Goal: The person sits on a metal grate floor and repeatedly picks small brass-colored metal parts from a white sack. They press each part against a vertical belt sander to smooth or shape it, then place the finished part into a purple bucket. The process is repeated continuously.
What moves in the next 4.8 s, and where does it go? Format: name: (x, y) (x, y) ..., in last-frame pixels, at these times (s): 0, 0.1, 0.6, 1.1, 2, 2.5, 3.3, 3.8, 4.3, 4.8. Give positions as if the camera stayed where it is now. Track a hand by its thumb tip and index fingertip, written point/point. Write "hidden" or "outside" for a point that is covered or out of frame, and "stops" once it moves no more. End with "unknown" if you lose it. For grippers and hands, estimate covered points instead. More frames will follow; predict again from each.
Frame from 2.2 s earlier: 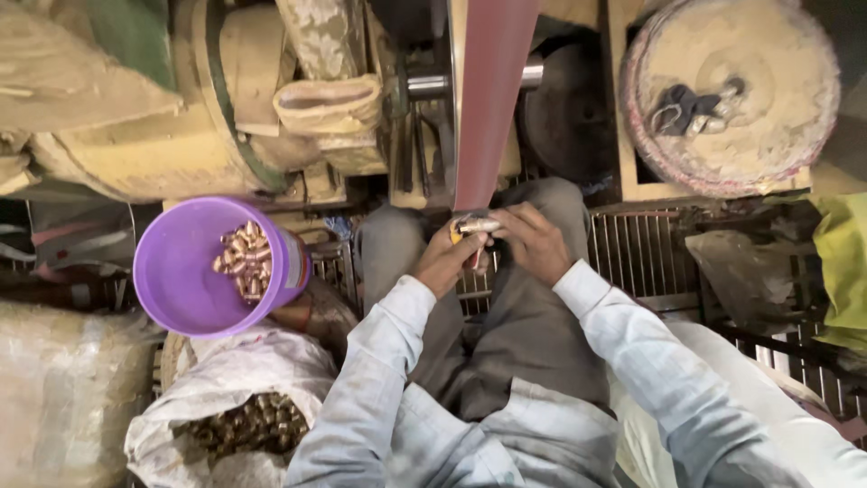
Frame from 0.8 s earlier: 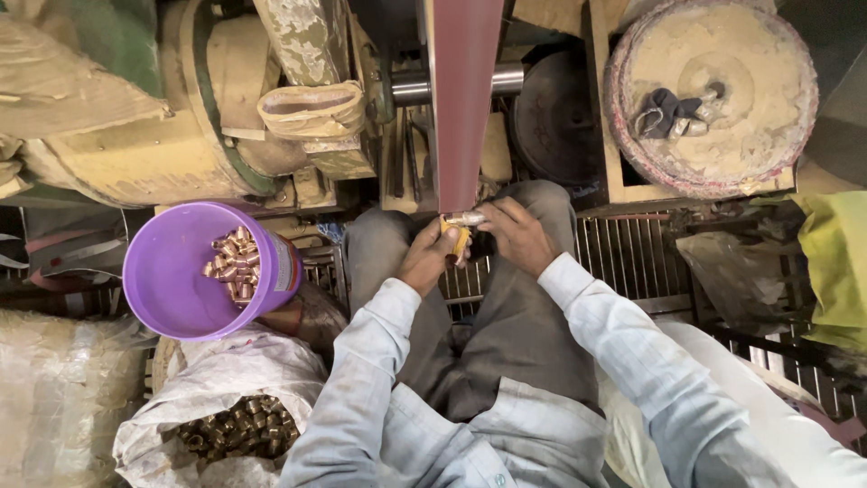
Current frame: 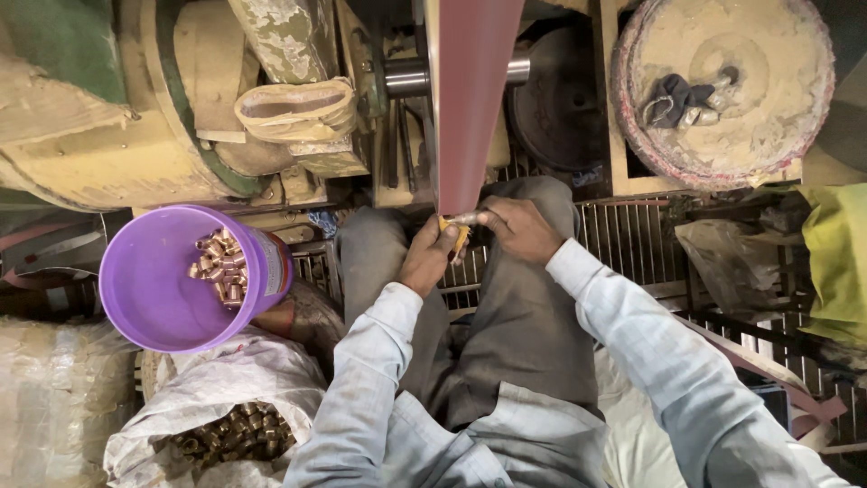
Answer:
small brass fitting: (454, 220) (453, 220) (456, 221) (456, 235) (451, 222) (453, 222) (462, 274) (450, 221) (447, 221) (455, 225)
taped holder rod: (473, 218) (472, 219) (479, 220) (478, 236) (471, 220) (471, 222) (492, 273) (472, 222) (469, 222) (477, 227)
folded yellow pad: (457, 236) (456, 237) (456, 238) (453, 248) (455, 239) (455, 239) (454, 280) (454, 241) stops
left hand: (454, 226)/(464, 222) (454, 226)/(464, 221) (456, 230)/(465, 225) (454, 248)/(458, 226) (454, 229)/(464, 223) (455, 229)/(464, 223) (454, 284)/(459, 254) (454, 233)/(464, 224) (451, 229)/(460, 222) (455, 238)/(462, 225)
right hand: (481, 215)/(481, 213) (480, 213)/(482, 217) (478, 208)/(488, 232) (486, 244)/(480, 223) (479, 219)/(477, 212) (476, 212)/(480, 229) (497, 287)/(490, 258) (483, 227)/(476, 212) (479, 219)/(473, 213) (475, 213)/(481, 238)

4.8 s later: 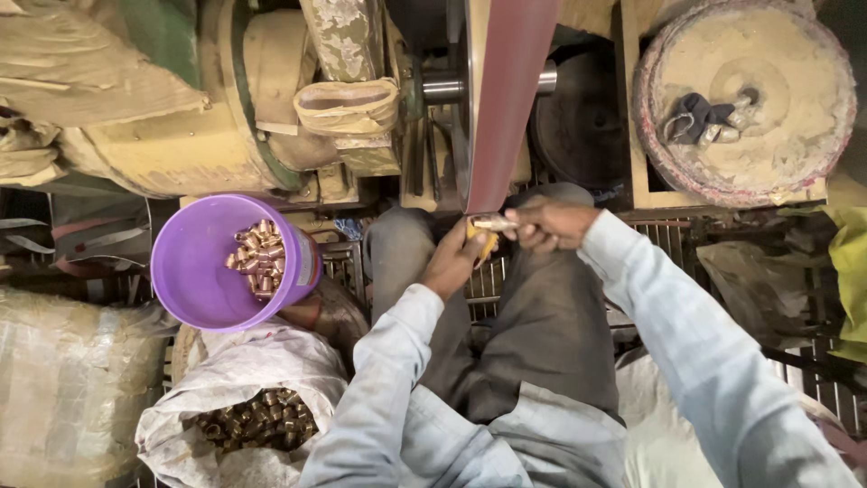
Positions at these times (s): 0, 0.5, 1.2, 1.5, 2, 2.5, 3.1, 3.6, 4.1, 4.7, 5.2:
small brass fitting: (484, 222) (423, 333) hidden hidden hidden hidden hidden hidden hidden hidden hidden
small brass fitting: hidden hidden hidden hidden hidden hidden hidden (331, 384) (397, 356) (433, 337) (437, 330)
taped holder rod: (505, 225) (452, 335) (410, 326) (430, 294) (451, 279) (442, 292) (444, 316) (392, 374) (435, 357) (454, 343) (459, 337)
folded yellow pad: (482, 239) (407, 332) (312, 324) (186, 253) (252, 387) (274, 372) (294, 359) (324, 411) (374, 370) (405, 338) (410, 326)
left hand: (483, 234)/(490, 222) (424, 354)/(421, 311) (304, 305)/(321, 312) (196, 242)/(177, 243) (250, 369)/(241, 368) (310, 357)/(281, 342) (296, 349)/(289, 352) (305, 396)/(327, 379) (384, 360)/(400, 343) (418, 320)/(426, 325) (421, 312)/(428, 319)
right hand: (504, 211)/(509, 236) (453, 349)/(449, 328) (419, 330)/(426, 314) (434, 309)/(433, 285) (456, 295)/(448, 282) (448, 311)/(441, 296) (443, 332)/(441, 312) (407, 388)/(392, 357) (445, 373)/(436, 340) (455, 360)/(460, 333) (452, 346)/(451, 330)

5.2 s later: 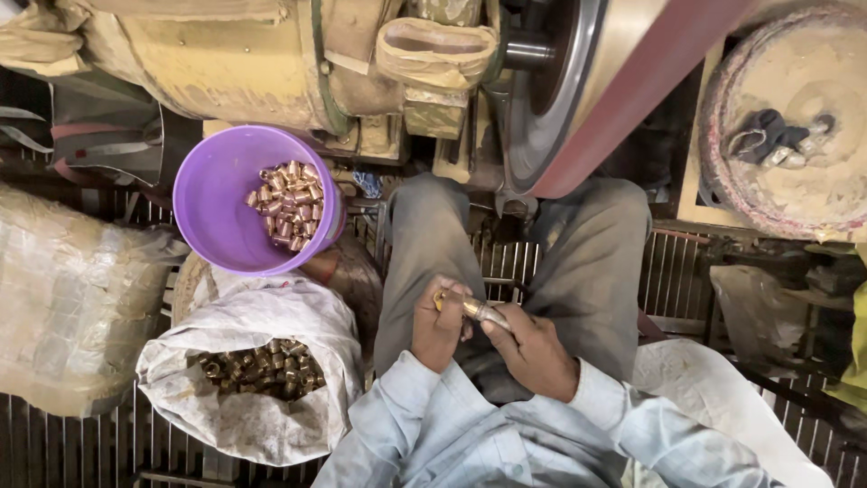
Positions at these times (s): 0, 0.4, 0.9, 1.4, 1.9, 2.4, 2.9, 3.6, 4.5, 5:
small brass fitting: (473, 308) (469, 298) (507, 323) (519, 309) (537, 214) (532, 202) stops
taped holder rod: (496, 319) (490, 307) (546, 330) (551, 309) (567, 218) (561, 206) (560, 206) (554, 206) (559, 205) (559, 201)
folded yellow pad: (444, 300) (440, 293) (464, 322) (494, 315) (511, 224) (508, 213) stops
left hand: (458, 288)/(463, 296) (454, 280)/(462, 289) (463, 319)/(469, 293) (505, 320)/(513, 295) (522, 222)/(531, 216) (517, 205)/(525, 212) (519, 205)/(529, 209) stops
right hand: (488, 326)/(488, 311) (487, 308)/(484, 323) (539, 345)/(541, 317) (551, 325)/(555, 294) (569, 225)/(573, 209) (561, 215)/(567, 196) (562, 211)/(562, 199) (563, 188)/(558, 218) (568, 218)/(569, 197) (565, 211)/(565, 196)

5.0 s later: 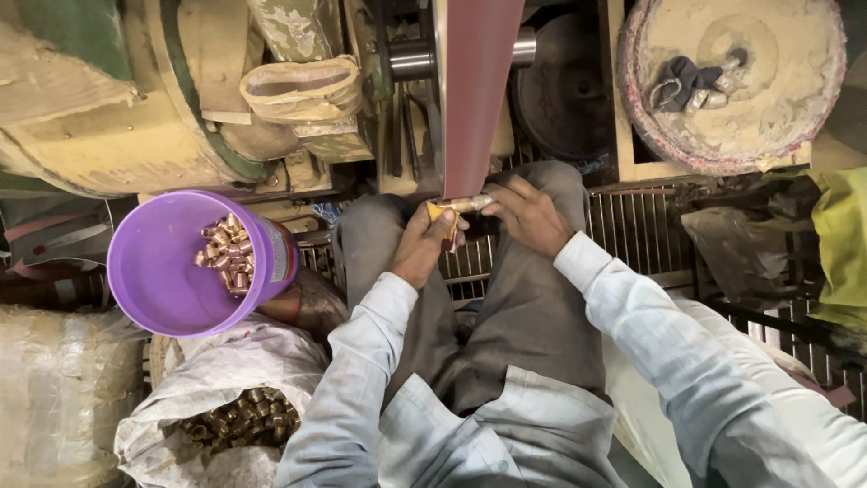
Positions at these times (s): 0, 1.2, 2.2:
small brass fitting: (459, 205) (462, 206) (455, 343)
taped holder rod: (482, 202) (487, 204) (494, 347)
folded yellow pad: (443, 220) (442, 223) (430, 350)
left hand: (449, 211)/(458, 211) (449, 216)/(457, 215) (434, 364)/(449, 322)
right hand: (491, 210)/(486, 196) (484, 187)/(487, 217) (497, 360)/(501, 326)

